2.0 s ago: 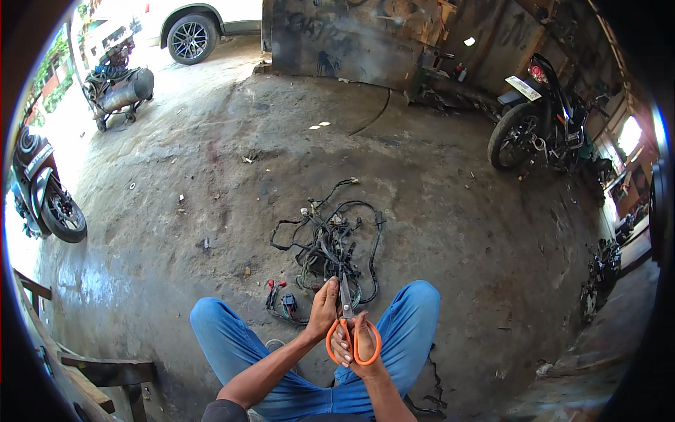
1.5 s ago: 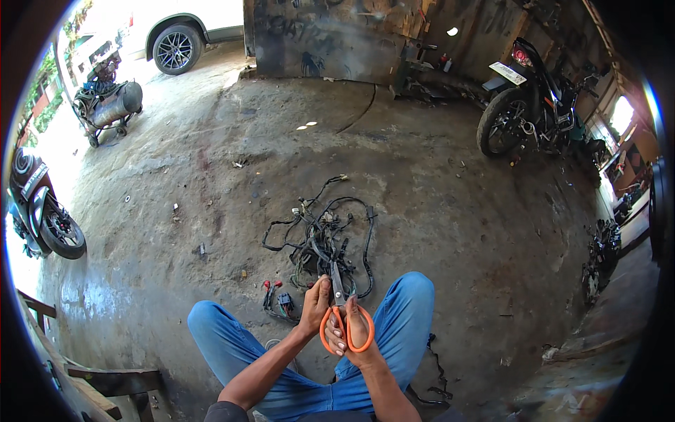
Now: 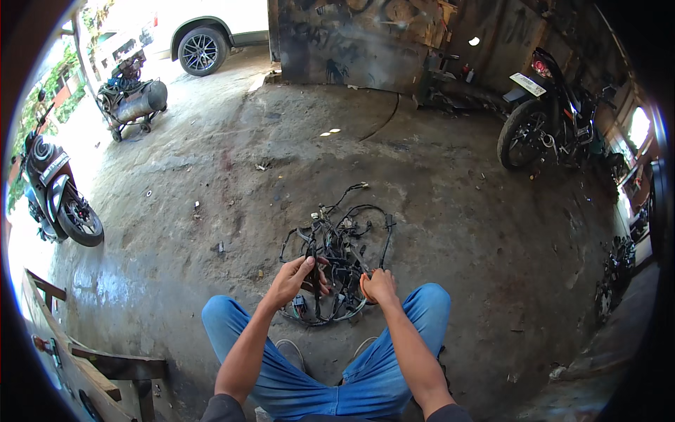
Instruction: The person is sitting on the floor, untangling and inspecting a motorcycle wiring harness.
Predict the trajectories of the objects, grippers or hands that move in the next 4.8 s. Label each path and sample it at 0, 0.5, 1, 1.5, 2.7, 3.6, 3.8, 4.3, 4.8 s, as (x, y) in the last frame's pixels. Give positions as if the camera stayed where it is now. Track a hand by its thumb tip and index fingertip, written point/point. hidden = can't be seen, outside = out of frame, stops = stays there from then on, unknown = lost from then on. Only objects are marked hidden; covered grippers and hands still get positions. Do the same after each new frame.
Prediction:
orange-handled scissors: (365, 276) (375, 287) stops
scrap of black wire wrapping: hidden hidden hidden (344, 273) (443, 207) hidden hidden hidden hidden
left hand: (311, 260)/(323, 266) (320, 265)/(327, 261) (325, 276)/(329, 272) (317, 266)/(319, 263) (290, 255)/(305, 269) (318, 264)/(325, 266) (317, 267)/(320, 264) (320, 272)/(319, 266) (303, 258)/(314, 262)
right hand: (359, 275)/(372, 274) (351, 261)/(355, 256) (332, 279)/(324, 284) (330, 274)/(334, 273) (453, 211)/(452, 215) (413, 264)/(414, 253) (332, 267)/(329, 261) (329, 265)/(325, 260) (324, 267)/(323, 266)

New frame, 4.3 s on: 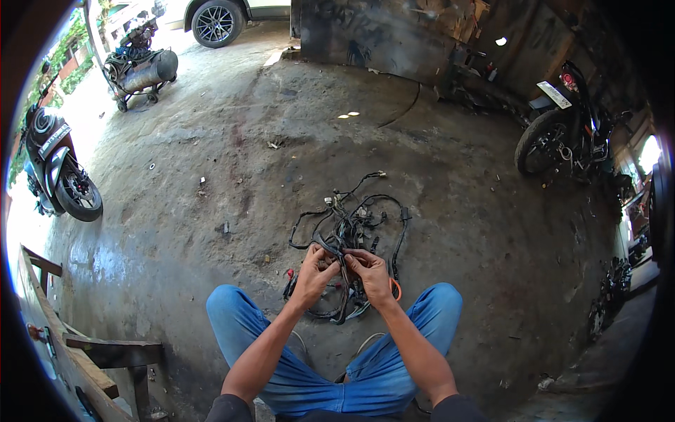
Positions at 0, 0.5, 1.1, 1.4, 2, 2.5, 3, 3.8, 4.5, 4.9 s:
left hand: (338, 265)/(336, 259) (320, 249)/(331, 254) (320, 249)/(330, 255) (325, 244)/(333, 253) (333, 248)/(341, 255) (334, 252)/(339, 259) (339, 256)/(341, 249) (306, 253)/(301, 256) (343, 258)/(333, 257) (322, 240)/(323, 255)
right hand: (347, 259)/(342, 253) (341, 260)/(339, 259) (336, 265)/(331, 268) (348, 265)/(349, 258) (357, 254)/(359, 254) (339, 270)/(334, 272) (347, 265)/(343, 265) (337, 269)/(339, 262) (357, 259)/(352, 260) (340, 267)/(340, 257)

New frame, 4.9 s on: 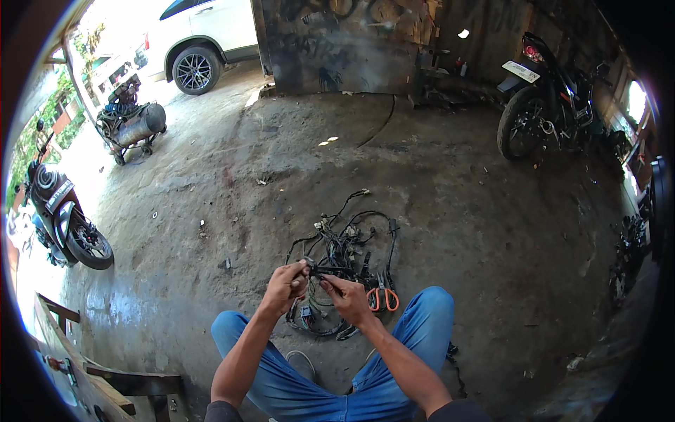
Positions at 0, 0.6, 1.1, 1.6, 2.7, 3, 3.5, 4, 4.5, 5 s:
black motorcycle wiring harness: (335, 263) (334, 258) (333, 261) (333, 261) (330, 261) (334, 260) (328, 260) (331, 274) (339, 263) (291, 236)
left hand: (303, 261)/(305, 275) (273, 241)/(272, 243) (301, 256)/(296, 258) (325, 262)/(327, 274) (330, 286)/(333, 287) (334, 280)/(333, 268) (310, 259)/(314, 267) (284, 258)/(288, 271) (331, 267)/(326, 254) (257, 200)/(253, 210)
right hand: (324, 284)/(323, 276) (328, 277)/(326, 274) (362, 254)/(350, 265) (336, 276)/(333, 275) (334, 265)/(338, 260) (338, 267)/(337, 273) (336, 267)/(334, 265) (338, 233)/(338, 226) (314, 200)/(322, 183) (396, 140)/(402, 131)

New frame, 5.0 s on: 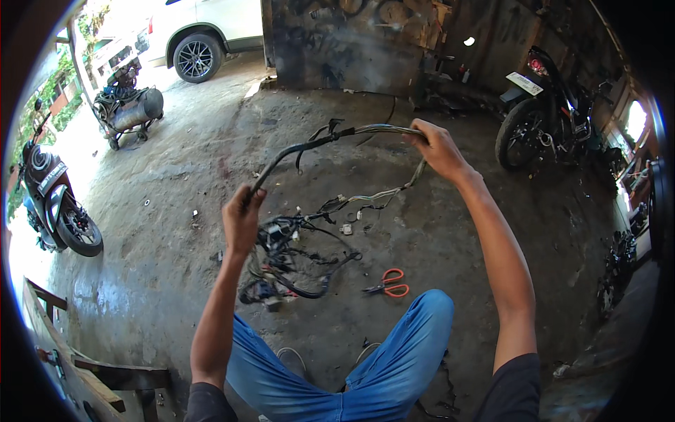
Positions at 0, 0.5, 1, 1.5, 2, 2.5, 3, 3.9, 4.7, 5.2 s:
black motorcycle wiring harness: (295, 230) (257, 230) (276, 235) (278, 249) (279, 247) (275, 245) (278, 249) (281, 251) (285, 254) (277, 258)
left hand: (262, 192)/(257, 202) (208, 172)/(203, 171) (257, 185)/(249, 162) (327, 244)/(341, 271) (292, 219)/(314, 216) (275, 230)/(294, 225) (263, 225)/(280, 222) (275, 234)/(290, 241) (345, 314)/(338, 319) (347, 307)/(347, 314)
right hand: (407, 141)/(412, 134) (428, 152)/(430, 154) (390, 148)/(386, 142) (305, 304)/(294, 302) (311, 321)/(306, 317) (315, 283)/(315, 277) (357, 272)/(348, 270) (368, 266)/(358, 262) (356, 275)/(349, 280) (359, 275)/(355, 278)

